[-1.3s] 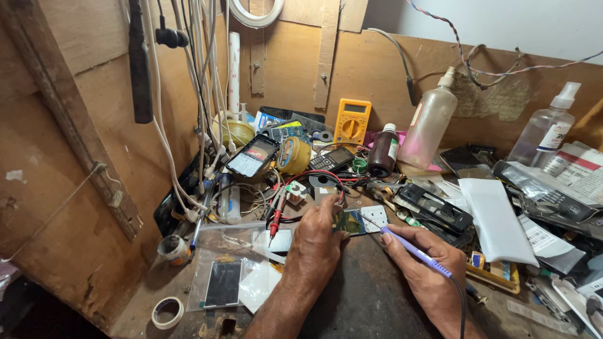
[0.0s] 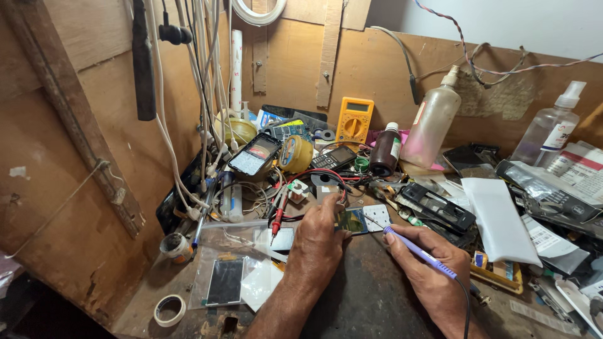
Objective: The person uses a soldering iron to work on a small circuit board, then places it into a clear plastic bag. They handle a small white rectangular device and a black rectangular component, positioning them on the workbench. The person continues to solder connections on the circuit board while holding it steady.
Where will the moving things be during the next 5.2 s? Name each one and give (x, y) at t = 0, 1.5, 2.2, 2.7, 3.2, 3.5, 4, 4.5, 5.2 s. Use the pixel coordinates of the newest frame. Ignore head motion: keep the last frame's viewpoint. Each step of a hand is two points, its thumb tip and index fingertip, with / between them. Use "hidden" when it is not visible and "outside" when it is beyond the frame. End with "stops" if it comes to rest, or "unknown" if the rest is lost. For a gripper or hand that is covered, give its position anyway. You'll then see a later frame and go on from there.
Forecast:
purple soldering iron: (418, 251) (414, 251) (434, 251) (454, 296) outside (441, 263) (425, 254) stops
right hand: (392, 240)/(390, 228) (387, 241)/(387, 227) (408, 234)/(408, 222) unknown

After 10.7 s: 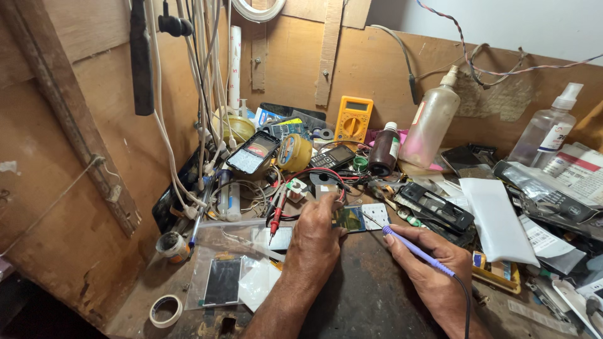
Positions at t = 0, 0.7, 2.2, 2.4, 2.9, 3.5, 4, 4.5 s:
purple soldering iron: (417, 250) (417, 250) (417, 250) (416, 251) (416, 250) (430, 250) hidden hidden
right hand: (391, 242)/(391, 226) (391, 241)/(391, 225) (390, 241)/(391, 224) (389, 242)/(390, 225) (390, 241)/(391, 225) (407, 235)/(406, 226) (481, 322)/(484, 310) unknown

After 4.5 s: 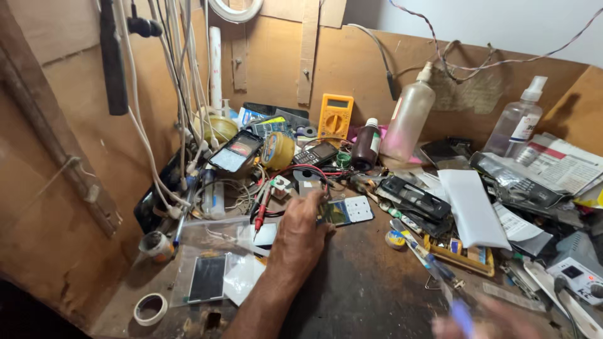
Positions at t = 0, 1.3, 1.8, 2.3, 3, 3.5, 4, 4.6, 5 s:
purple soldering iron: hidden (402, 240) (404, 241) (402, 241) (403, 240) (402, 240) (417, 235) (420, 232) (421, 231)
phone circuit board with white keypad: (346, 211) (346, 212) (347, 212) (347, 212) (347, 211) (347, 211) (346, 211) (344, 210) (318, 213)
left hand: (329, 227)/(322, 194) (323, 225)/(319, 190) (324, 223)/(318, 191) (323, 224)/(320, 191) (325, 224)/(320, 189) (324, 223)/(319, 190) (324, 224)/(318, 188) (316, 210)/(317, 182) (316, 179)/(306, 151)

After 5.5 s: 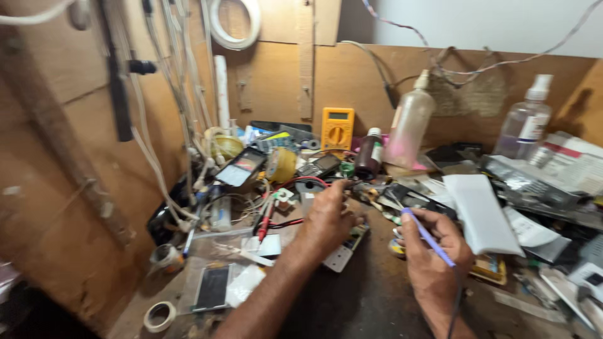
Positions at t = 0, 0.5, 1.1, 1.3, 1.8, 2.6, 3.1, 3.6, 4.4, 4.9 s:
small black LCD screen with white back: hidden hidden hidden hidden hidden hidden (240, 257) (241, 247) (263, 246) (277, 258)
clear plastic bag with LCD screen: (217, 271) (217, 271) (217, 255) (217, 254) (216, 254) (216, 254) (213, 250) (217, 231) (234, 237) (233, 244)
left hand: (358, 218)/(348, 182) (312, 249)/(306, 216) (249, 310)/(250, 267) (243, 307)/(244, 269) (247, 293)/(245, 269) (247, 285)/(245, 270) (229, 261)/(241, 234) (237, 242)/(237, 237) (259, 245)/(261, 235) (222, 228)/(237, 211)

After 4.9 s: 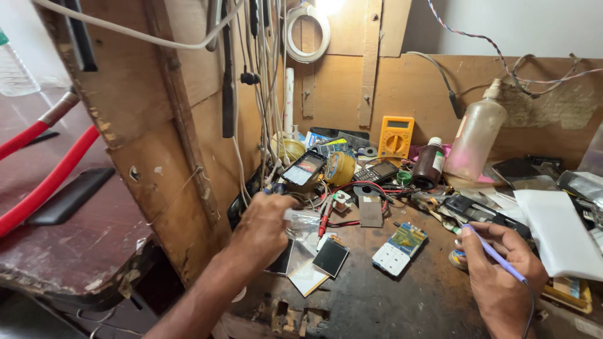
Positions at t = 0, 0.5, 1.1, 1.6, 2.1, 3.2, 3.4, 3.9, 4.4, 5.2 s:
purple soldering iron: (493, 253) (489, 251) (489, 255) (487, 254) (489, 254) (485, 253) (484, 257) (477, 260) stops
small black LCD screen with white back: (331, 257) (331, 257) (344, 218) (370, 213) (386, 240) (392, 244) (396, 245) (409, 250) (406, 257) (394, 259)
clear plastic bag with LCD screen: (295, 237) (294, 240) (289, 241) (284, 242) stops
left hand: (282, 223)/(296, 209) (309, 219)/(308, 208) (337, 222)/(330, 217) (354, 210)/(356, 203) (370, 240)/(373, 230) (378, 250)/(384, 235) (378, 253)/(386, 237) (385, 248)/(396, 254) (397, 254)/(401, 250) (383, 256)/(389, 256)
right hand: (467, 231)/(472, 226) (465, 230)/(469, 223) (465, 234)/(470, 227) (464, 233)/(469, 227) (464, 232)/(468, 225) (463, 232)/(464, 221) (460, 232)/(455, 214) (436, 249)/(441, 230) (444, 242)/(440, 229) (451, 238)/(445, 227)

